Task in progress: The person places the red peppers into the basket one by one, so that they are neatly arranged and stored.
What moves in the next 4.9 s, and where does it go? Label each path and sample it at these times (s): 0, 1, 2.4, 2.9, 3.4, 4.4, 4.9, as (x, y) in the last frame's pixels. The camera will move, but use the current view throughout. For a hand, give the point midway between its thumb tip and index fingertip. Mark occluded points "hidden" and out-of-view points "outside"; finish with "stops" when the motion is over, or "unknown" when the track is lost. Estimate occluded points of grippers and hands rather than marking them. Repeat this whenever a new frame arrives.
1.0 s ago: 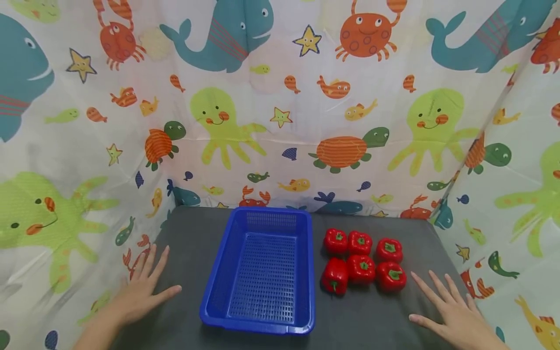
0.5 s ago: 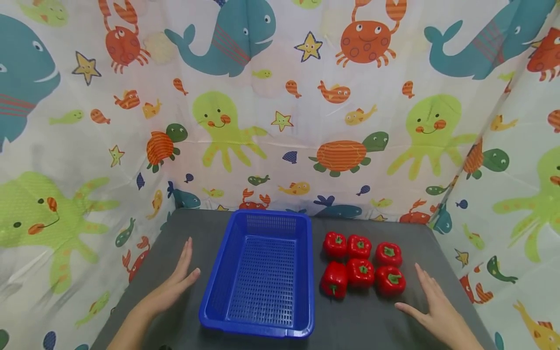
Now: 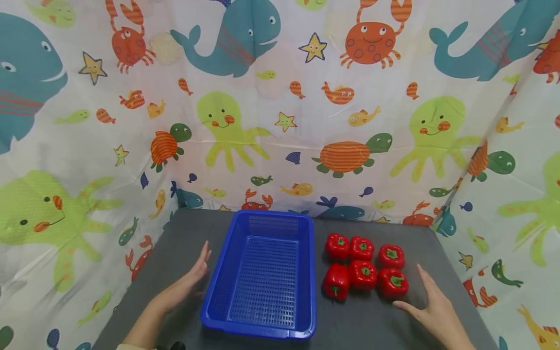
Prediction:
red bell pepper: (393, 284) (393, 284) (395, 283) (399, 283) (401, 277) (399, 264) (390, 260)
left hand: (211, 250) (226, 249) (228, 252) unknown
right hand: (406, 280) (402, 279) (395, 282) (401, 281) (403, 276) (400, 262) (392, 258)

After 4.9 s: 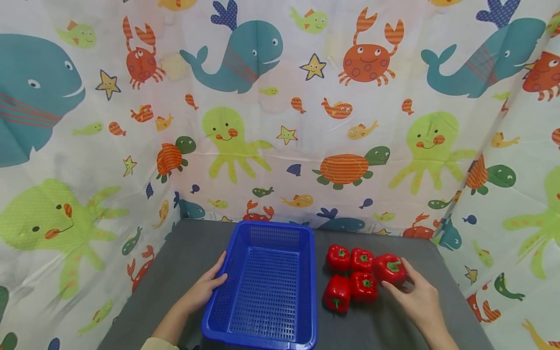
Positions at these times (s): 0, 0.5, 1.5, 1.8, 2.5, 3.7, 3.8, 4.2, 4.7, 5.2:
red bell pepper: (389, 269) (378, 265) (349, 252) (343, 249) (324, 242) (290, 234) (287, 235) (274, 236) (263, 238) (264, 243)
right hand: (392, 268) (382, 263) (354, 250) (348, 247) (329, 241) (296, 233) (293, 233) (281, 234) (270, 236) (271, 242)

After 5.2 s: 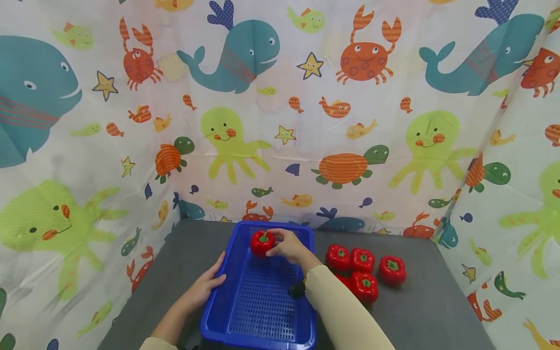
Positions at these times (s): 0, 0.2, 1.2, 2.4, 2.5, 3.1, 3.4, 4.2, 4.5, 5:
right hand: (270, 242) (271, 245) (273, 248) (287, 224) (289, 222) (312, 224) (327, 231) (375, 259) (379, 270) (370, 281)

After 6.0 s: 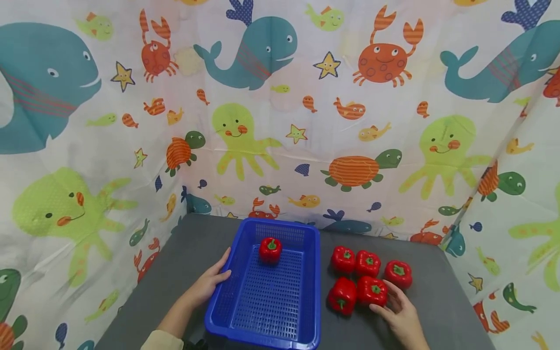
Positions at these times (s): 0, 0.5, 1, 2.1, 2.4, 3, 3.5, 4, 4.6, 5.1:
red bell pepper: (373, 292) (378, 284) (373, 273) (337, 243) (325, 234) (302, 229) (295, 239) (292, 247) (290, 250) (289, 251)
right hand: (377, 287) (385, 279) (379, 266) (344, 238) (332, 230) (307, 227) (300, 237) (297, 246) (295, 250) (298, 244)

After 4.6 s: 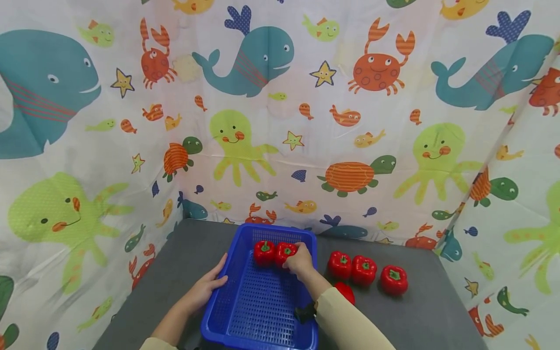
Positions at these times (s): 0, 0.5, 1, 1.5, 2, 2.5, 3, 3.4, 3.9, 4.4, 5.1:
red bell pepper: (345, 294) (345, 294) (345, 294) (345, 294) (345, 294) (345, 294) (345, 294) (345, 294) (338, 310) (344, 298) (342, 278)
right hand: (292, 254) (294, 248) (301, 236) (331, 232) (349, 244) (346, 281) (339, 301) (339, 302) (338, 300) (346, 290) (350, 271)

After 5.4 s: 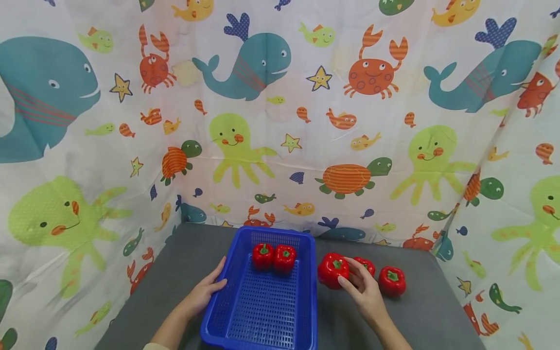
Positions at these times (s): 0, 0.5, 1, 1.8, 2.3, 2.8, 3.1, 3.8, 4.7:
red bell pepper: (333, 271) (322, 260) (295, 250) (266, 270) (257, 271) stops
right hand: (342, 265) (332, 255) (305, 245) (273, 259) (264, 265) (265, 267) (266, 266) (273, 259) (326, 241)

